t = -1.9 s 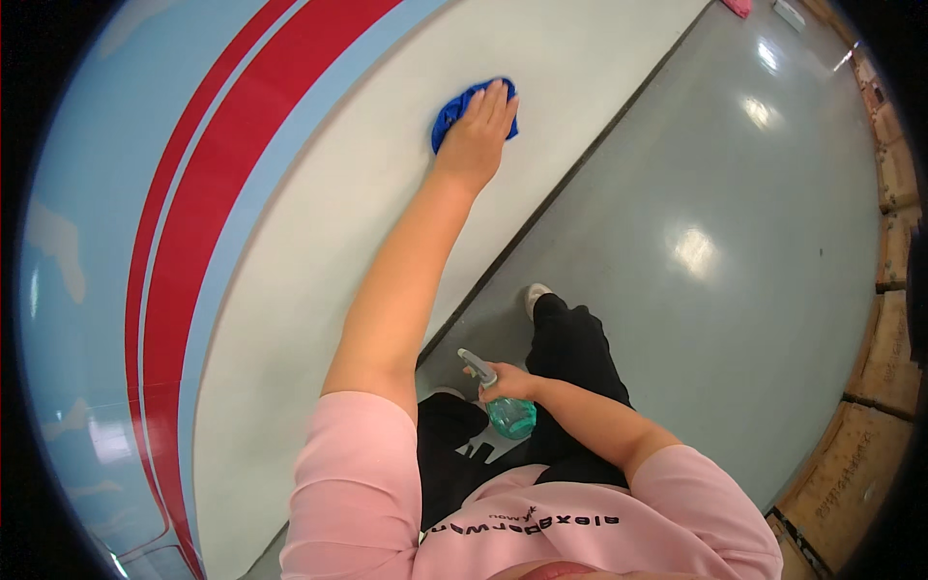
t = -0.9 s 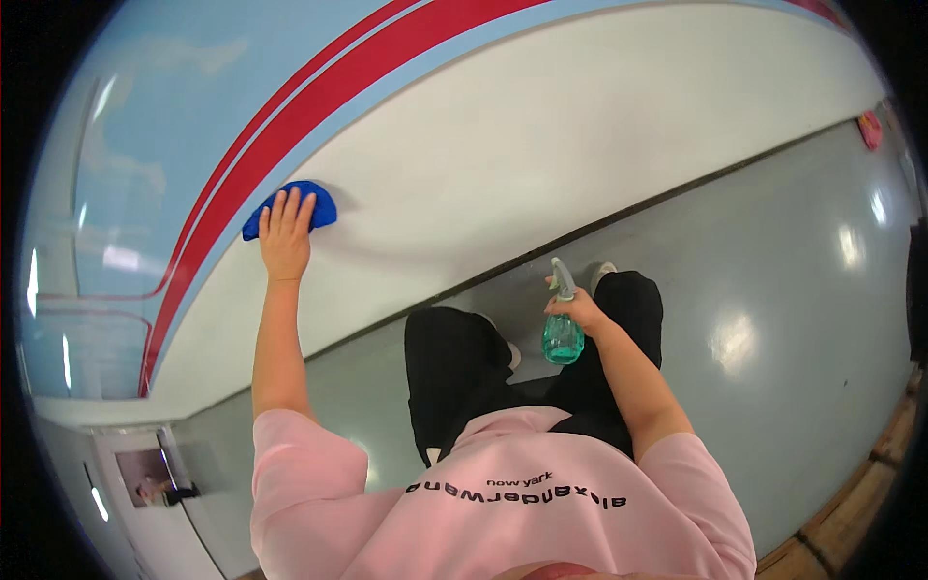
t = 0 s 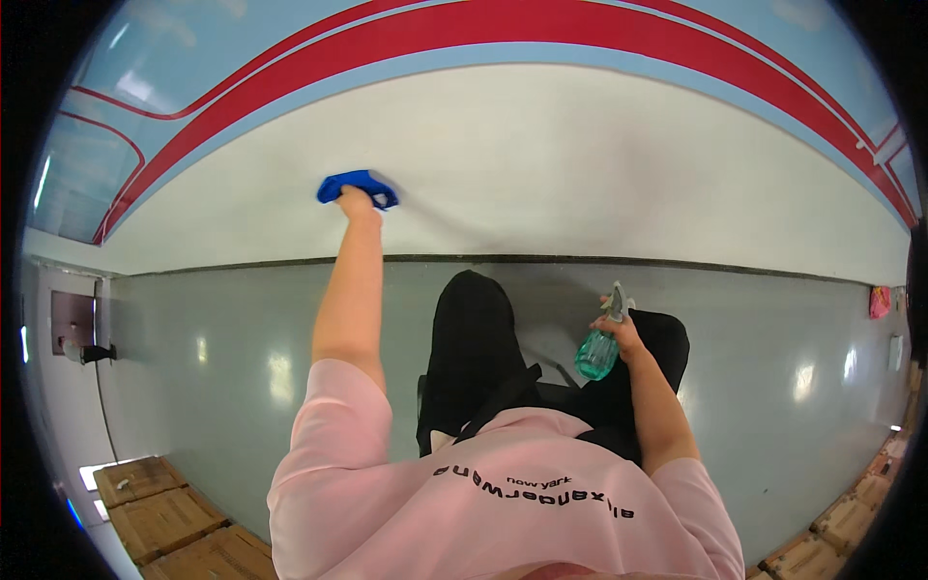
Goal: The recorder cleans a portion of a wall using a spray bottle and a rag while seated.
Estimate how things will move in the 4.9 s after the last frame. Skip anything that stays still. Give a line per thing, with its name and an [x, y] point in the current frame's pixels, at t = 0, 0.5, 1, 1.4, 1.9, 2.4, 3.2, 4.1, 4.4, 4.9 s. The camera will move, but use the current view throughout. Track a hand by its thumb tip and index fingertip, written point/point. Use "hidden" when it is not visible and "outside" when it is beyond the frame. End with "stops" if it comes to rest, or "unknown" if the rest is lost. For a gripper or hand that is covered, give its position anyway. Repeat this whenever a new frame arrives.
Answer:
blue rag: [358, 186] [460, 150] [382, 201] [383, 175] [413, 182] [416, 183] [376, 177] [354, 129] [467, 103] [645, 128]
left hand: [345, 179]/[340, 177] [478, 171]/[452, 136] [373, 195]/[372, 193] [379, 177]/[369, 168] [401, 180]/[391, 175] [411, 180]/[375, 179] [377, 174]/[355, 176] [358, 123]/[312, 129] [520, 107]/[460, 73] [651, 151]/[684, 137]

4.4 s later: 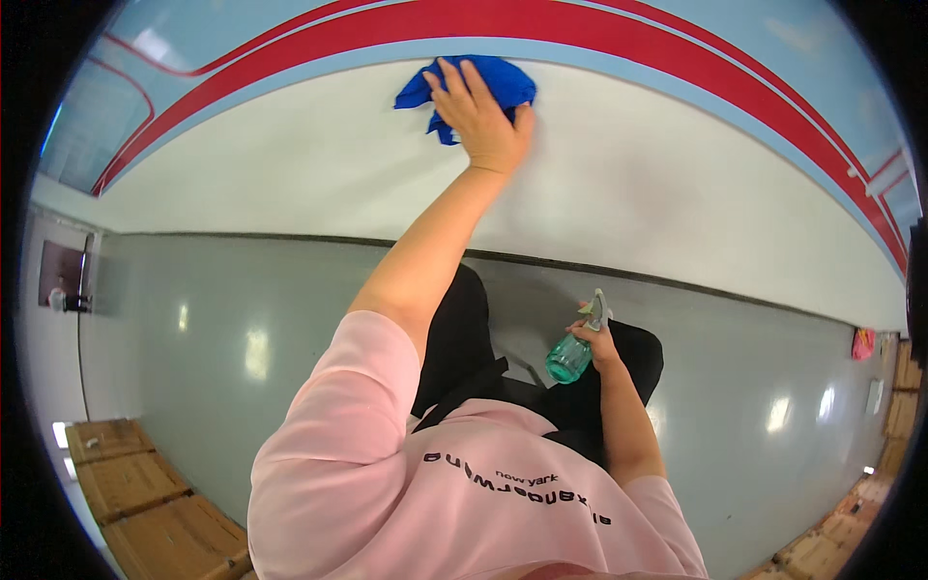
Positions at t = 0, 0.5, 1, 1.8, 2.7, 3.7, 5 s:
blue rag: [470, 91] [644, 138] [562, 124] [565, 119] [545, 144] [548, 124] [532, 227]
left hand: [522, 102]/[465, 62] [648, 161]/[683, 150] [565, 150]/[602, 132] [576, 145]/[597, 108] [552, 165]/[574, 136] [555, 152]/[580, 123] [527, 234]/[550, 232]

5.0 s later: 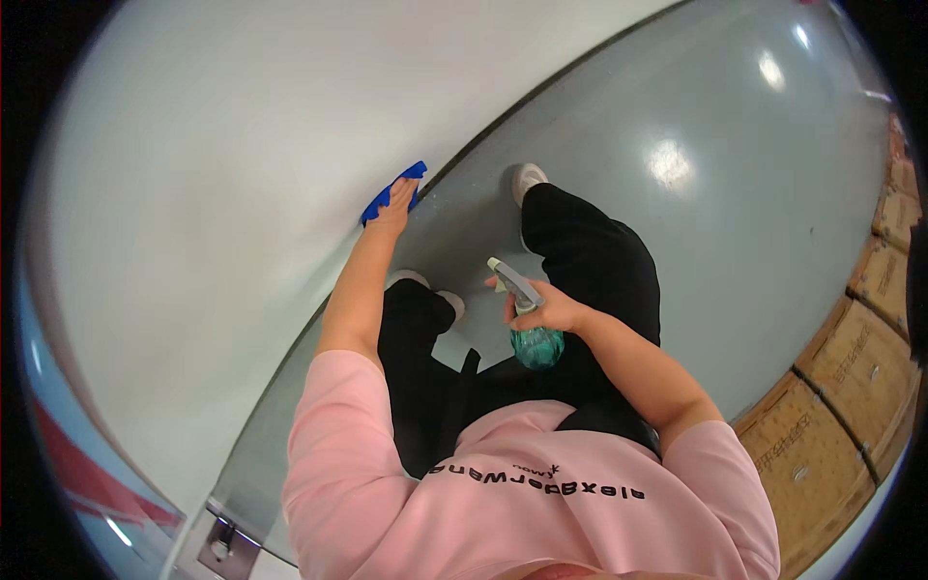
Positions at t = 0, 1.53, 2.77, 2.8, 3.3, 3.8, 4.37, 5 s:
blue rag: [394, 191] [272, 266] [369, 213] [363, 216] [445, 233] [419, 261] [480, 262] [427, 237]
green spray bottle: [532, 328] [539, 328] [542, 318] [541, 317] [538, 304] [537, 306] [536, 311] [530, 310]
left hand: [399, 200]/[413, 176] [267, 280]/[286, 239] [371, 222]/[386, 202] [369, 228]/[379, 206] [417, 234]/[431, 221] [412, 239]/[427, 229] [483, 249]/[499, 237] [413, 221]/[432, 212]
right hand: [514, 327]/[490, 284] [523, 319]/[499, 273] [526, 312]/[513, 268] [524, 309]/[511, 266] [515, 297]/[501, 256] [519, 302]/[500, 263] [513, 305]/[503, 273] [505, 302]/[500, 258]

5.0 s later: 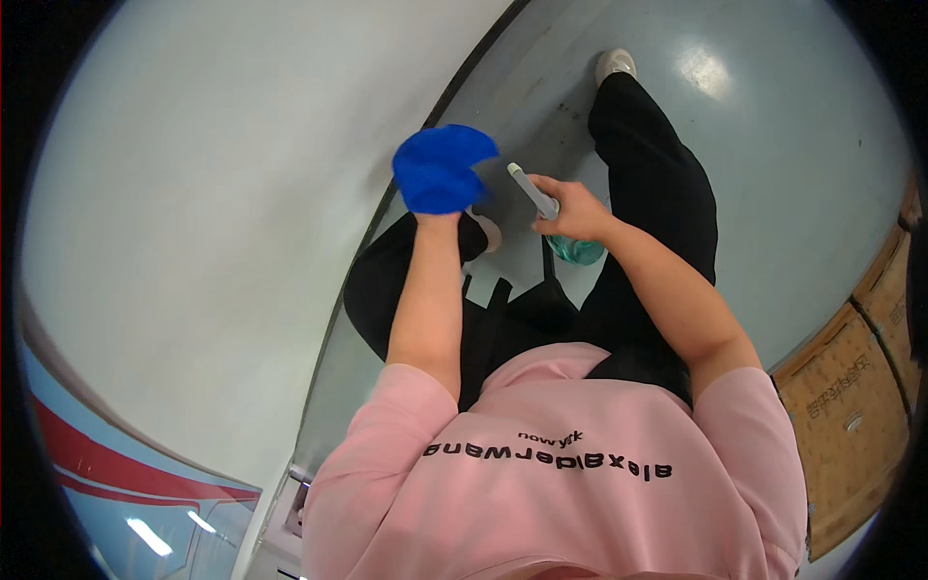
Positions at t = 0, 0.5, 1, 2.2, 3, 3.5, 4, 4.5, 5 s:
blue rag: [439, 168] [422, 115] [420, 121] [441, 112] [441, 101] [450, 119] [337, 191] [413, 143] [430, 158]
green spray bottle: [567, 232] [570, 239] [572, 240] [566, 249] [568, 246] [568, 256] [565, 235] [563, 244] [579, 266]
left hand: [421, 154]/[439, 140] [396, 122]/[407, 112] [392, 129]/[398, 122] [415, 118]/[411, 117] [414, 103]/[410, 100] [423, 119]/[421, 122] [340, 191]/[333, 169] [388, 143]/[385, 141] [420, 149]/[410, 153]
right hand: [536, 225]/[525, 178] [548, 234]/[536, 188] [547, 240]/[537, 191] [543, 249]/[530, 199] [546, 241]/[533, 197] [548, 254]/[531, 204] [540, 229]/[527, 184] [541, 240]/[527, 194] [568, 266]/[550, 214]

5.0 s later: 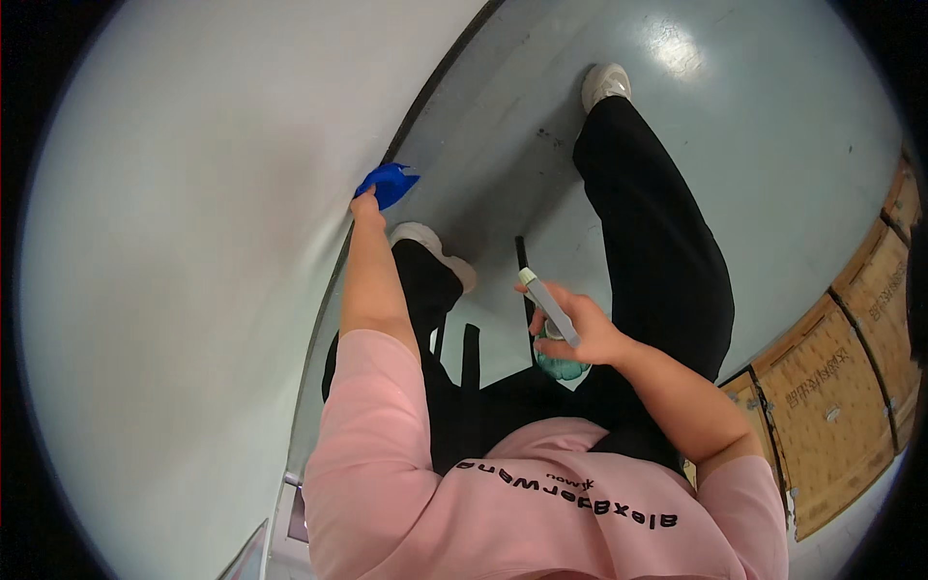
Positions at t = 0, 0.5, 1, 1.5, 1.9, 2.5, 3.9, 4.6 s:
blue rag: [387, 184] [397, 167] [311, 97] [391, 116] [355, 124] [365, 135] [417, 95] [429, 87]
green spray bottle: [557, 344] [546, 334] [538, 307] [537, 318] [539, 314] [545, 318] [538, 324] [554, 336]
left hand: [375, 176]/[365, 179] [366, 174]/[365, 173] [275, 115]/[285, 105] [361, 121]/[354, 127] [321, 133]/[329, 146] [330, 148]/[341, 160] [399, 93]/[393, 110] [405, 93]/[405, 102]
right hand: [545, 343]/[524, 283] [523, 339]/[501, 280] [513, 297]/[496, 242] [512, 315]/[495, 254] [514, 312]/[492, 253] [517, 314]/[497, 258] [520, 331]/[501, 270] [540, 343]/[525, 277]

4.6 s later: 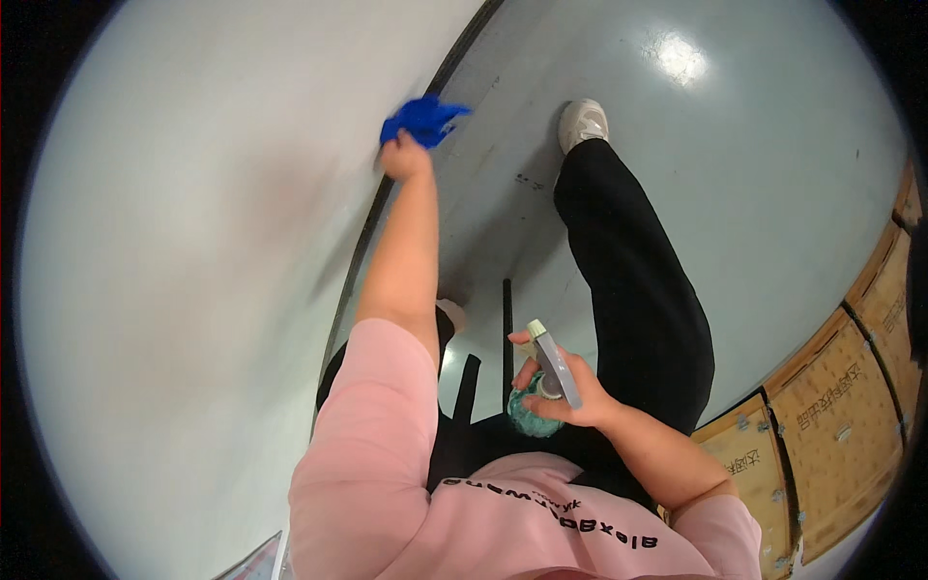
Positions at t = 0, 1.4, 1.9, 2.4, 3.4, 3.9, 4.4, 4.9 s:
blue rag: [422, 122] [426, 118] [393, 224] [376, 435] [286, 381] [362, 522] [408, 514] [410, 516]
green spray bottle: [541, 397] [537, 407] [532, 337] [476, 479] [549, 456] [473, 524] [470, 512] [451, 488]
left hand: [397, 130]/[398, 138] [398, 125]/[397, 129] [344, 226]/[347, 213] [363, 437]/[355, 420] [227, 399]/[216, 380] [296, 511]/[275, 510] [484, 510]/[399, 504] [484, 459]/[408, 459]
right hand: [527, 403]/[513, 338] [521, 411]/[507, 344] [495, 336]/[476, 281] [453, 491]/[385, 457] [517, 456]/[468, 446] [461, 517]/[408, 533] [448, 510]/[414, 514] [444, 519]/[410, 510]

